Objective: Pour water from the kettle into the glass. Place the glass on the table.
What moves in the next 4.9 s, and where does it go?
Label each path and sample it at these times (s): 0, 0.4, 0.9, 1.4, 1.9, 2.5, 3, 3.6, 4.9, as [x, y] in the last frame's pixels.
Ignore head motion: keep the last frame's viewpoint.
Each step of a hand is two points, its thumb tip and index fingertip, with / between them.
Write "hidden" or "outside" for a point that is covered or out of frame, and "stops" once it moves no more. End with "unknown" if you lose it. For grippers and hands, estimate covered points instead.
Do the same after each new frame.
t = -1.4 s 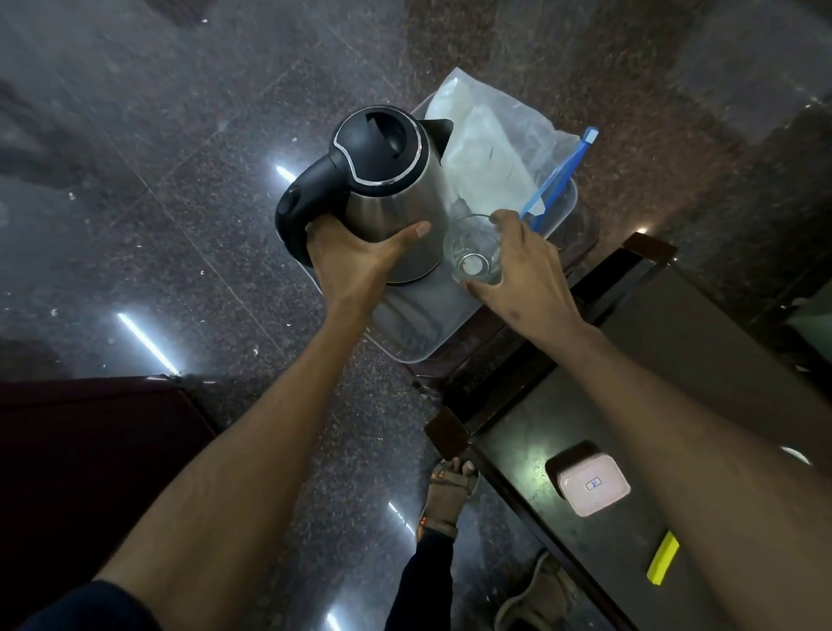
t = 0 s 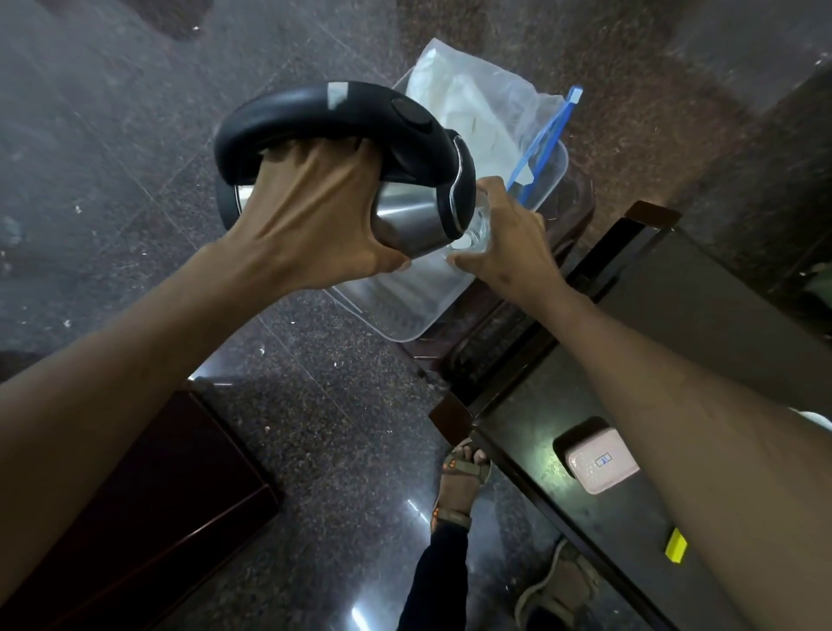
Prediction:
steel kettle with black handle: [348, 189] [347, 188] [335, 175] [333, 174] [333, 173] [332, 172] [334, 173] [348, 145] [353, 197]
left hand: [407, 247]/[373, 151] [402, 249]/[377, 150] [392, 241]/[370, 143] [385, 237]/[369, 154] [383, 236]/[376, 155] [379, 240]/[371, 156] [381, 239]/[373, 153] [386, 218]/[312, 135] [453, 285]/[416, 231]

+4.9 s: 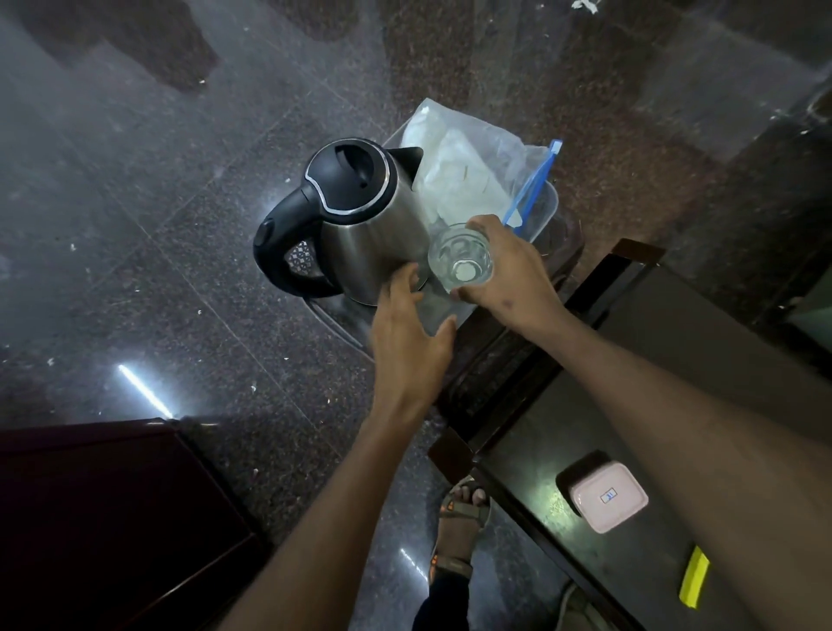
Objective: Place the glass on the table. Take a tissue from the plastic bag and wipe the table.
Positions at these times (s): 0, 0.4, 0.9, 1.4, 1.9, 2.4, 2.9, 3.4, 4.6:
clear drinking glass: [462, 259] [512, 256] [809, 413] outside outside outside stops
clear plastic bag with blue zipper: [477, 169] [477, 169] [477, 169] [477, 169] [477, 169] [477, 169] [477, 169] [477, 169] [669, 289]
left hand: [454, 315]/[418, 263] [517, 291]/[501, 236] outside/[829, 397] outside outside outside outside [564, 200]/[534, 140] [715, 350]/[714, 337]
right hand: [450, 294]/[469, 230] [488, 299]/[533, 213] [806, 469]/outside outside outside outside outside [629, 203]/[683, 138] [710, 357]/[735, 323]

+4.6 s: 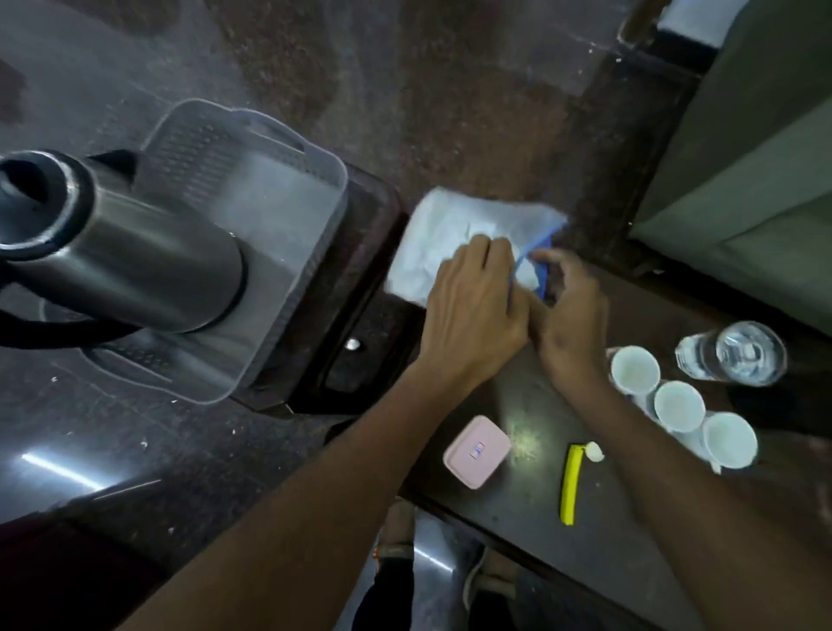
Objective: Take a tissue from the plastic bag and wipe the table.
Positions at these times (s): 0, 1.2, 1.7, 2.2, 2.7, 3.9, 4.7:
clear plastic bag with blue zipper: [471, 241] [481, 329] [482, 339] [500, 347] [483, 348] stops
white tissue: hidden hidden [531, 362] [647, 393] [676, 382] outside outside
left hand: [505, 292]/[501, 280] [436, 333]/[428, 315] [429, 337]/[423, 320] [518, 345]/[520, 284] [645, 380]/[644, 372] outside [669, 400]/[685, 367]
right hand: [519, 297]/[533, 259] [527, 369]/[528, 361] [555, 384]/[555, 379] [683, 405]/[687, 380] [708, 387]/[719, 367] outside outside

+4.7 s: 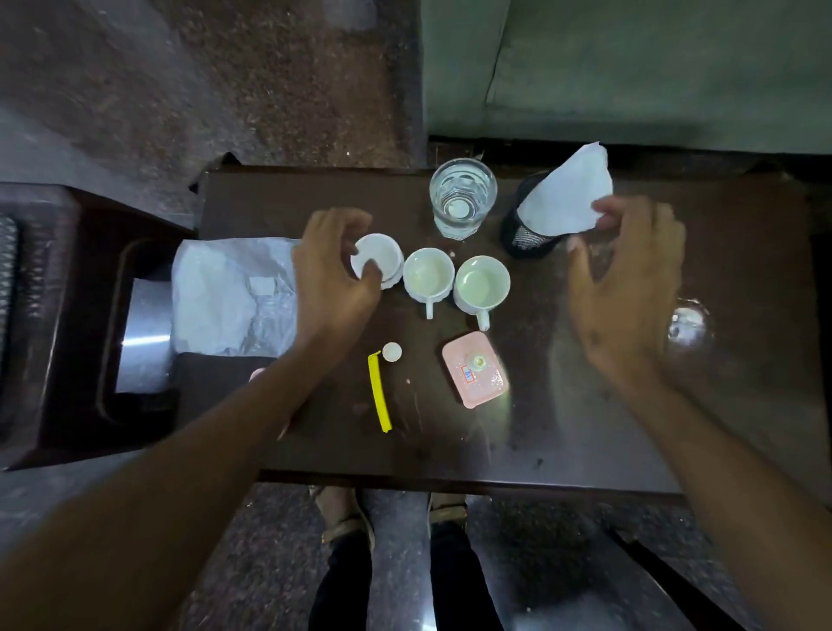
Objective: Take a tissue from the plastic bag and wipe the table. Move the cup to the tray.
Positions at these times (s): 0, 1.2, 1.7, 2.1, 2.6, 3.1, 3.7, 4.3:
white cup: [378, 260] [381, 265] [375, 269] [261, 223] outside outside outside outside
white cup: [428, 276] [425, 275] [419, 274] [335, 229] outside outside outside outside
left hand: [367, 270]/[366, 231] [364, 292]/[382, 245] [359, 300]/[375, 247] [232, 260]/[247, 194] outside outside outside outside
right hand: [581, 245]/[600, 211] [440, 302]/[429, 247] [424, 303]/[419, 250] [344, 261]/[339, 205] outside outside outside outside

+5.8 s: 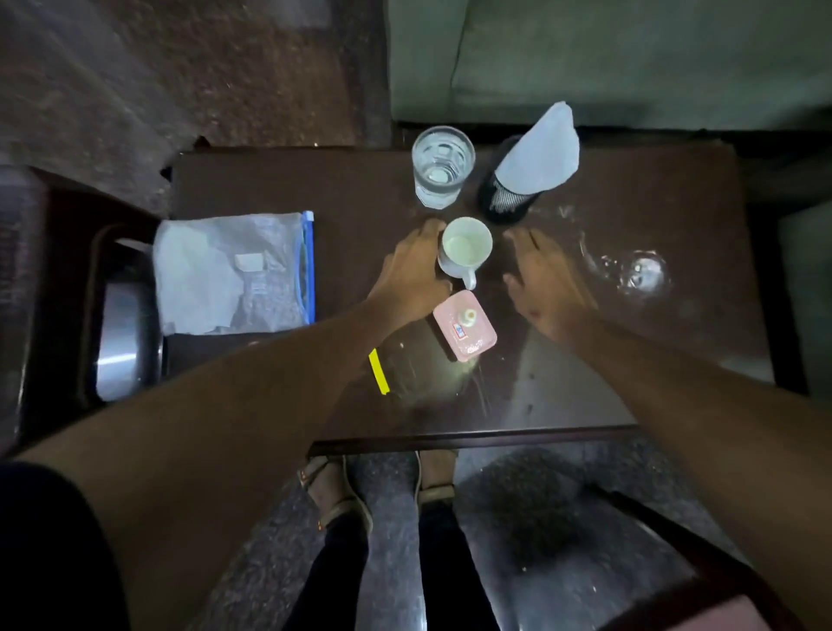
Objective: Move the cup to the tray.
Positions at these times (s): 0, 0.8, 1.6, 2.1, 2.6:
white cup: [465, 247] [419, 223] outside outside outside
left hand: [440, 285]/[443, 242] [405, 256]/[409, 192] outside outside outside
right hand: [510, 275]/[511, 230] [416, 258]/[430, 201] outside outside outside

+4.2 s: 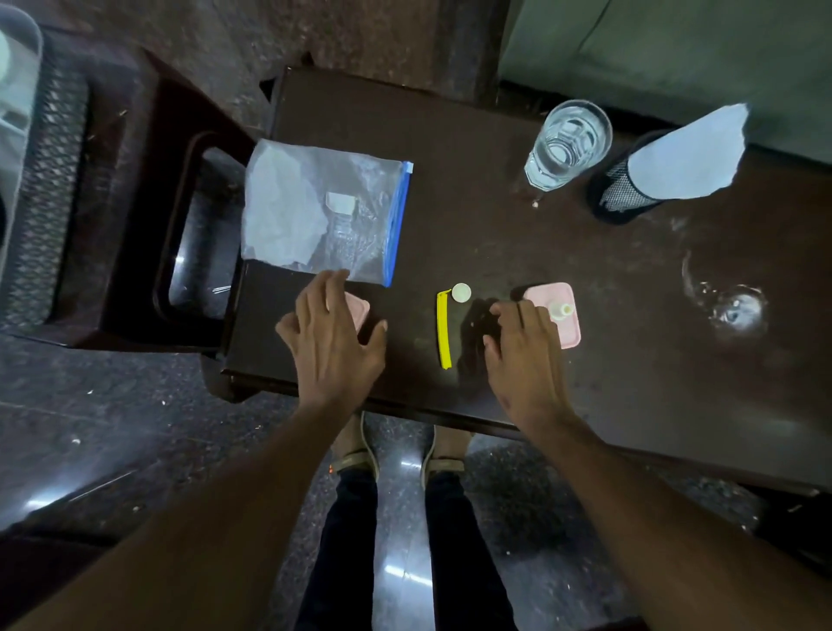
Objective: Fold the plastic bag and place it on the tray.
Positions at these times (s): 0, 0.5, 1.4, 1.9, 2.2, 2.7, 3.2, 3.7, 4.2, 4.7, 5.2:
clear plastic bag with blue zipper: [325, 212] [325, 212] [316, 203] [345, 231] [342, 234] [329, 236] [338, 234] [322, 248] [334, 274] [337, 279] [346, 278]
small pink lidded box: [351, 314] [423, 317] stops
left hand: [382, 326]/[344, 278] [437, 342]/[407, 288] [299, 225]/[277, 185] [298, 254]/[265, 228] [318, 268]/[275, 240] [321, 266]/[270, 239] [344, 267]/[310, 233] [367, 273]/[351, 234] [310, 282]/[310, 264] [325, 268]/[316, 220] [324, 270]/[315, 220]
right hand: [489, 341]/[498, 315] [487, 332]/[494, 309] [363, 222]/[357, 185] [313, 261]/[290, 220] [324, 248]/[299, 207] [351, 179]/[339, 129] [375, 198]/[389, 185] [355, 223]/[339, 205] [356, 267]/[338, 235] [342, 271]/[335, 232] [371, 301]/[396, 255]

